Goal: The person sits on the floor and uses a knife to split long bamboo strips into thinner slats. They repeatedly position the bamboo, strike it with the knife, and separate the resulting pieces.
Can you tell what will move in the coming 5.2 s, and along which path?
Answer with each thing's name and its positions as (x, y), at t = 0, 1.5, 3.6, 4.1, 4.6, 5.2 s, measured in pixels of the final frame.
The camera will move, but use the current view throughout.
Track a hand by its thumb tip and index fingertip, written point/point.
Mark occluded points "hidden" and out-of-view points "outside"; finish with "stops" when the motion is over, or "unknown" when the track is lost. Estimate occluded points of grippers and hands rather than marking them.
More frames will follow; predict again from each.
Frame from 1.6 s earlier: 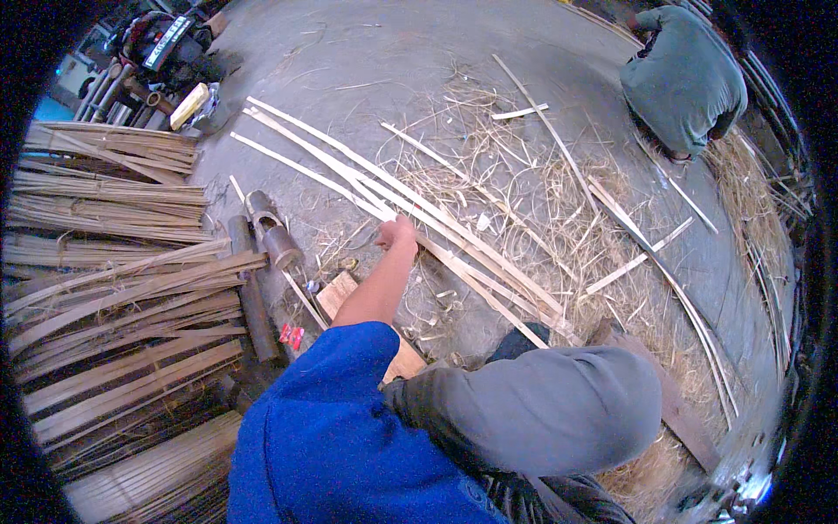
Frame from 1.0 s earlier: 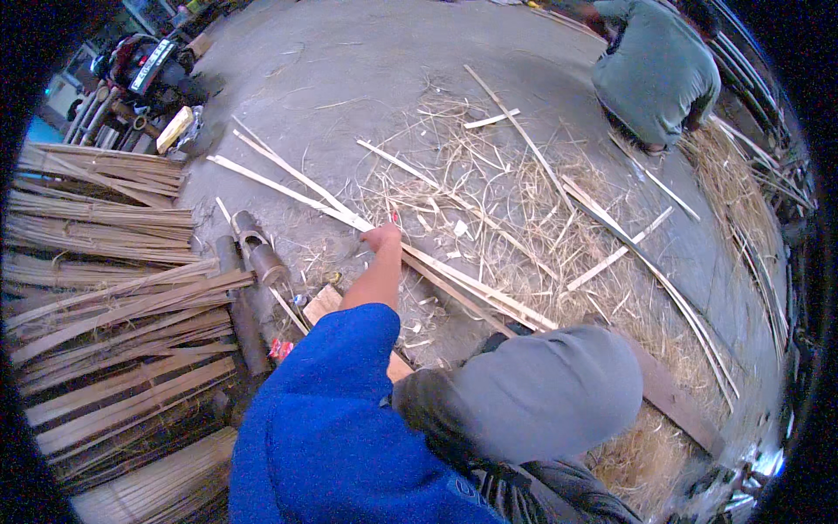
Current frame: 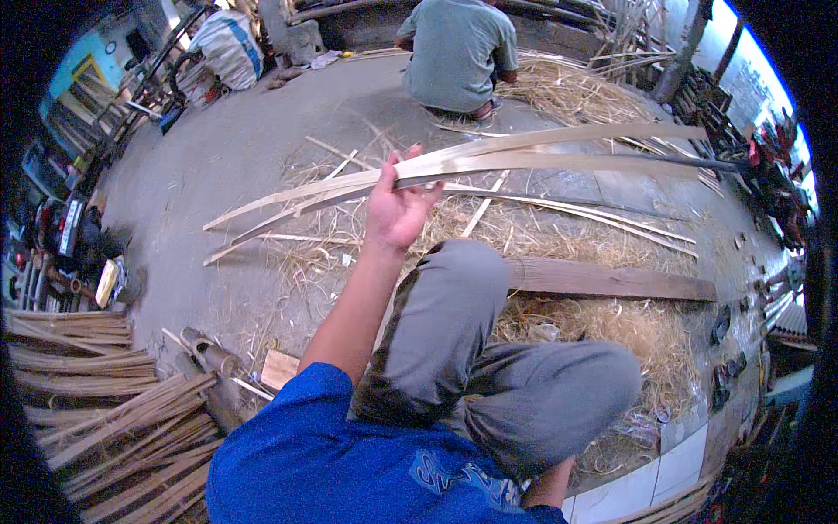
bundle of long bamboo strips: (439, 165) (641, 365) (704, 212) (709, 201) (700, 209) (693, 215)
left hand: (379, 167)/(393, 157) (513, 393)/(530, 354) (668, 241)/(656, 239) (688, 228)/(671, 237) (685, 238)/(672, 237) (630, 246)/(618, 245)
right hand: (576, 393)/(580, 390) (681, 359)/(673, 358) unknown

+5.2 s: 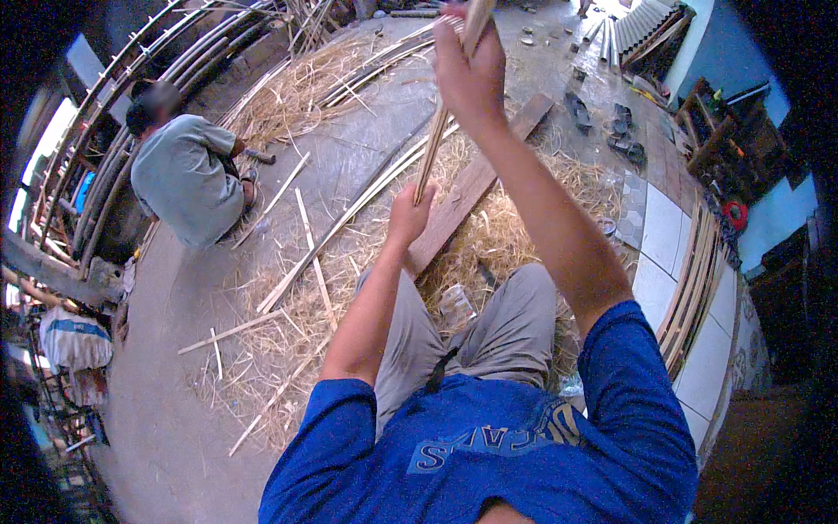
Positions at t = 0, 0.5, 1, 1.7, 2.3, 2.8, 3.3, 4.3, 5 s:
bundle of long bamboo strips: (441, 115) (493, 157) (464, 245) (475, 238) (484, 240) (477, 278) (471, 272) (480, 285) (476, 292)
left hand: (428, 186)/(420, 195) (411, 275)/(400, 275) (436, 323)/(424, 320) (437, 321)/(416, 327) (408, 362)/(387, 367) (438, 349)/(415, 335) (432, 347)/(412, 355) (431, 362)/(418, 356) (400, 380)/(387, 377)
right hand: (442, 22)/(443, 22) (548, 74)/(534, 74) (467, 261)/(461, 257) (449, 258)/(456, 244) (547, 213)/(531, 215) (475, 267)/(462, 278) (539, 218)/(525, 219) (551, 243)/(543, 247) (577, 231)/(537, 212)

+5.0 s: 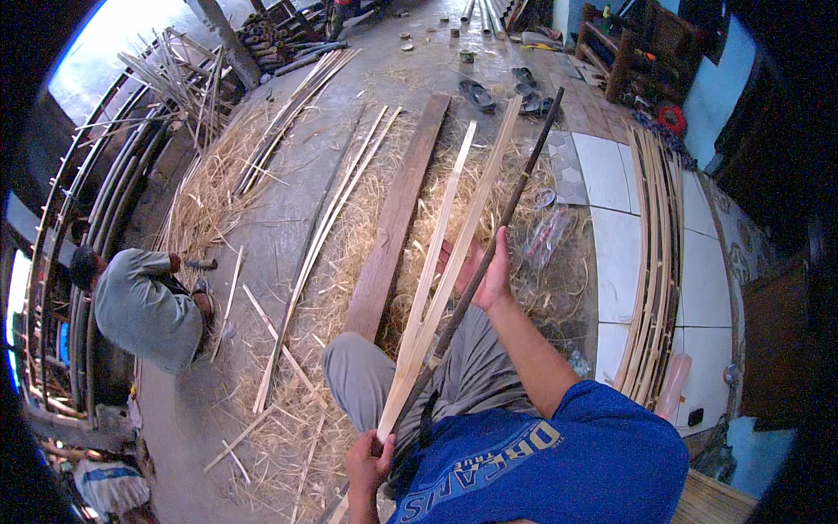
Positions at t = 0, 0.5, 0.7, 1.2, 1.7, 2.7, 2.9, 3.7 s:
bundle of long bamboo strips: (427, 334) (439, 329) (439, 333) (428, 342) (432, 343) (435, 345) (446, 344) (455, 338)
left hand: (392, 438)/(380, 439) (393, 444)/(379, 439) (393, 432)/(376, 424) (401, 397)/(395, 404) (409, 395)/(406, 407) (400, 383)/(403, 390) (431, 392)/(433, 391) (438, 387)/(425, 393)
right hand: (506, 229)/(460, 228) (489, 226)/(464, 239) (489, 220)/(478, 235) (491, 227)/(484, 229) (487, 227)/(481, 230) (476, 219)/(472, 223) (476, 226)/(471, 231) (505, 234)/(499, 235)

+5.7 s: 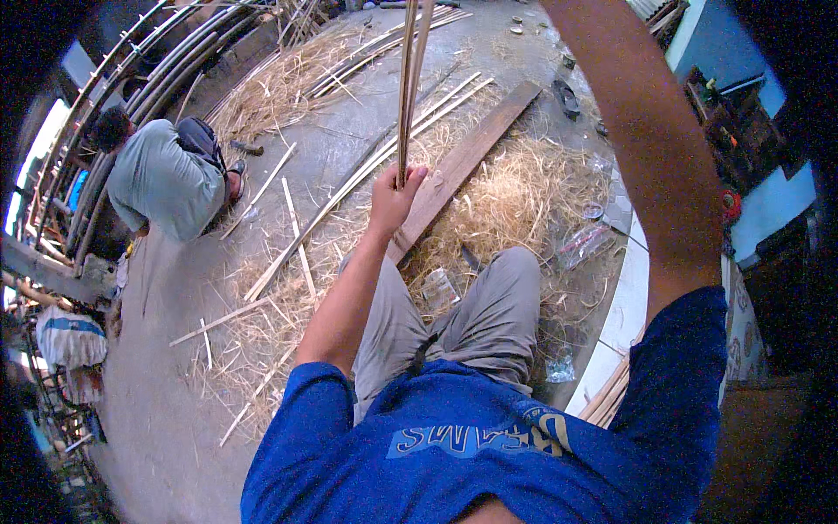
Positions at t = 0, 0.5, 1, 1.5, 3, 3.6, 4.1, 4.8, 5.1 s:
bundle of long bamboo strips: (406, 98) (401, 89) (393, 100) (445, 194) (476, 265) (460, 292) (462, 287) stops
left hand: (428, 168)/(420, 179) (418, 172)/(413, 190) (374, 165)/(362, 171) (360, 292)/(335, 297) (436, 306)/(435, 323) (414, 327)/(432, 341) (416, 332)/(429, 343) (412, 341)/(425, 351) (411, 344)/(425, 356)

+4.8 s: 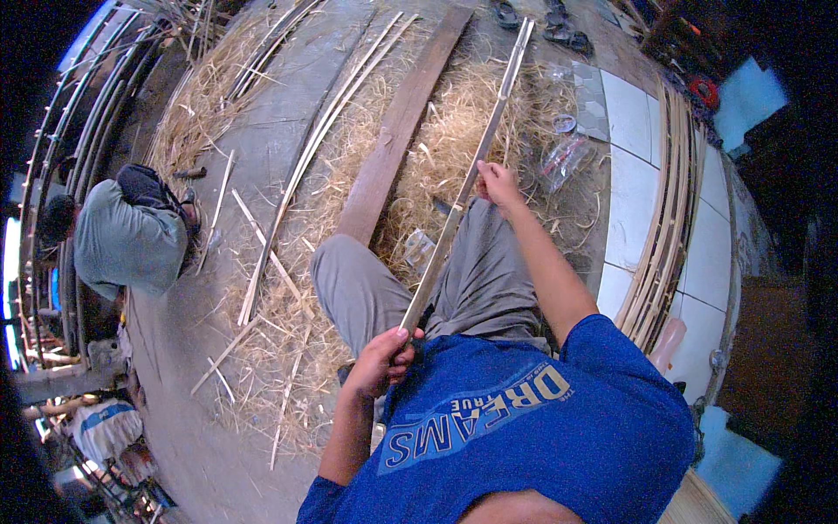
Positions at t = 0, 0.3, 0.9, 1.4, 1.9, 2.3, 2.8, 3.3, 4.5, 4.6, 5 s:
left hand: (402, 330)/(420, 335) (403, 332)/(421, 338) (406, 334)/(425, 339) (395, 330)/(416, 334) (400, 332)/(420, 337) (399, 336)/(418, 342) (391, 351)/(407, 359) (374, 388)/(390, 399) (424, 273)/(427, 288) (428, 275)/(430, 289) (427, 288)/(426, 303)
right hand: (480, 164)/(479, 170) (474, 155)/(473, 165) (474, 185)/(476, 198) (506, 179)/(501, 186) (491, 187)/(489, 187) (470, 191)/(470, 198) (527, 148)/(525, 159) (472, 170)/(473, 175) (523, 181)/(524, 186) (562, 153)/(564, 158) (682, 91)/(680, 92)

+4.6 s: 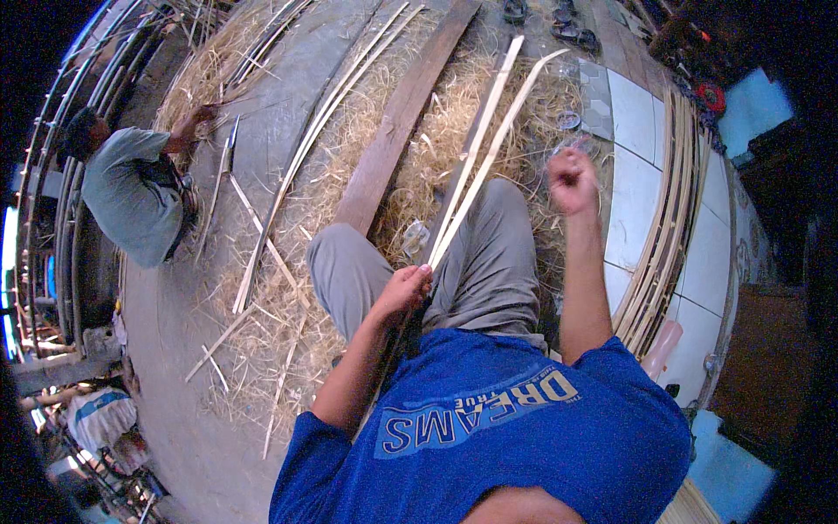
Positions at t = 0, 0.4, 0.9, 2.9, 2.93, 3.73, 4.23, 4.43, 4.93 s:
bundle of long bamboo strips: (443, 233) (446, 241) (449, 238) (426, 244) (426, 244) (446, 224) (448, 252) stops
left hand: (428, 266)/(429, 280) (426, 279)/(425, 295) (432, 285)/(428, 301) (409, 293)/(394, 293) (409, 293)/(395, 293) (439, 271)/(423, 261) (429, 331)/(418, 341) (429, 329)/(418, 342) (416, 321)/(415, 346)
right hand: (569, 150)/(570, 154) (692, 96)/(689, 97) (533, 176)/(521, 180) (430, 189)/(433, 190) (431, 182)/(434, 185) (459, 165)/(456, 169) (481, 151)/(477, 160) (497, 140)/(483, 151) (476, 161)/(465, 174)

